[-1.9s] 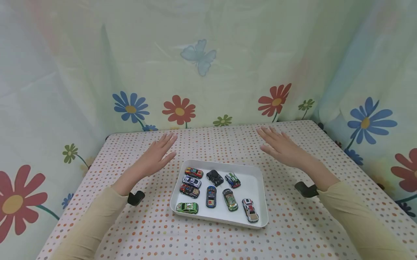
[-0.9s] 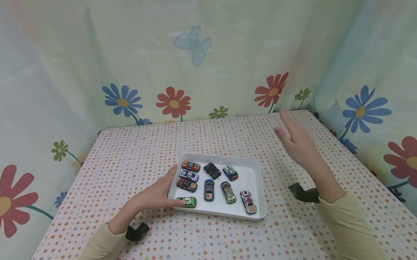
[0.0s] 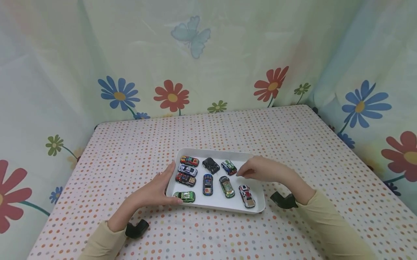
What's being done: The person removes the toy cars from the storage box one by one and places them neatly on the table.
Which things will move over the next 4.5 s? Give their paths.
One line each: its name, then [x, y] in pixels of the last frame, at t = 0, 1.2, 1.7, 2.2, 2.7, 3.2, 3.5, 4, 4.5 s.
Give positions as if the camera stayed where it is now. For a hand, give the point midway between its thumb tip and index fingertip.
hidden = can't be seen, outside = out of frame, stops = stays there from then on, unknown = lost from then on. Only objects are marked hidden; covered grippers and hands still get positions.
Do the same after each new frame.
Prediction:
white, green and blue toy car: [229, 168] [227, 165] [229, 165] [230, 162] [239, 142] [241, 143] [242, 148] stops
right hand: [250, 178] [240, 173] [243, 168] [244, 164] [254, 144] [256, 145] [257, 148] [258, 151] [261, 149]

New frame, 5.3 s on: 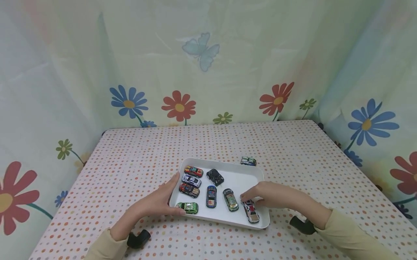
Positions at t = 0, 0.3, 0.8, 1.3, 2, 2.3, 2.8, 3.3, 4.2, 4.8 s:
white and red toy car: [251, 211] [251, 212] [250, 211] [250, 188] [267, 163] [267, 167] [268, 171] stops
right hand: [257, 205] [256, 208] [256, 205] [263, 184] [282, 166] [283, 171] [283, 174] [282, 174] [293, 158] [241, 182]

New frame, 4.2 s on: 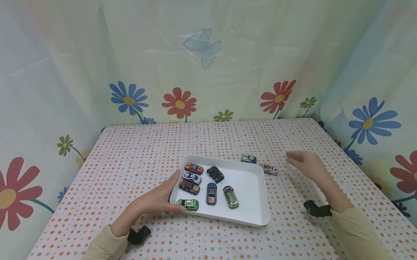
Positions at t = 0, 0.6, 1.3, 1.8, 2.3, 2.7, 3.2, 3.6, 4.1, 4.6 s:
olive green patterned toy car: [231, 196] [231, 196] [231, 194] [236, 192] [235, 152] [230, 148] [228, 153] [228, 156] stops
right hand: [294, 156] [241, 179] [243, 200] [250, 195] [249, 156] [243, 151] [242, 156] [243, 159] [240, 154] [228, 165]

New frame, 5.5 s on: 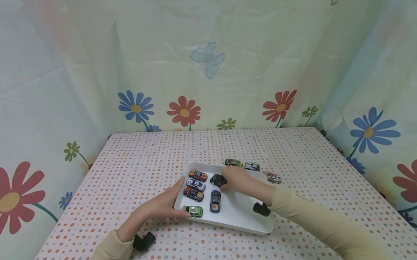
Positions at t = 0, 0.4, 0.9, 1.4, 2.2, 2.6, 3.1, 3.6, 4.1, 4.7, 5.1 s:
black toy car: [218, 181] [223, 181] [227, 172] [226, 150] [213, 154] [213, 157] stops
right hand: [232, 185] [237, 186] [241, 175] [238, 153] [225, 156] [225, 159] [225, 159] [234, 137] [262, 150] [269, 179] [268, 184]

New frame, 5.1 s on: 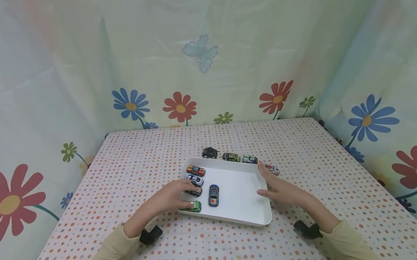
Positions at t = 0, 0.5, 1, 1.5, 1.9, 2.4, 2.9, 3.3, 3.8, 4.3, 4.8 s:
bright green toy car: [192, 206] [192, 206] [194, 206] [198, 205] [199, 193] [173, 171] [165, 183] stops
left hand: [205, 199] [203, 208] [204, 208] [208, 207] [210, 195] [183, 173] [175, 182] [175, 182] [186, 167] [220, 188] [223, 193]

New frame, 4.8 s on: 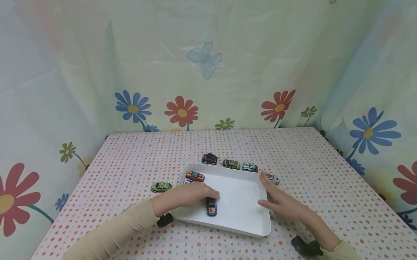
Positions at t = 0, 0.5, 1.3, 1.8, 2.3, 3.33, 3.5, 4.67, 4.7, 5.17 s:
dark blue toy car: [211, 205] [217, 208] [170, 168] [165, 172] [164, 174] hidden hidden [165, 173] stops
black and red toy car: [191, 195] [191, 195] [191, 195] [191, 195] [191, 195] [191, 195] [191, 195] [195, 197] [196, 197] [200, 200]
left hand: [222, 200] [221, 205] [177, 169] [171, 172] [170, 174] [192, 170] [200, 177] [203, 196] [204, 197] [208, 200]

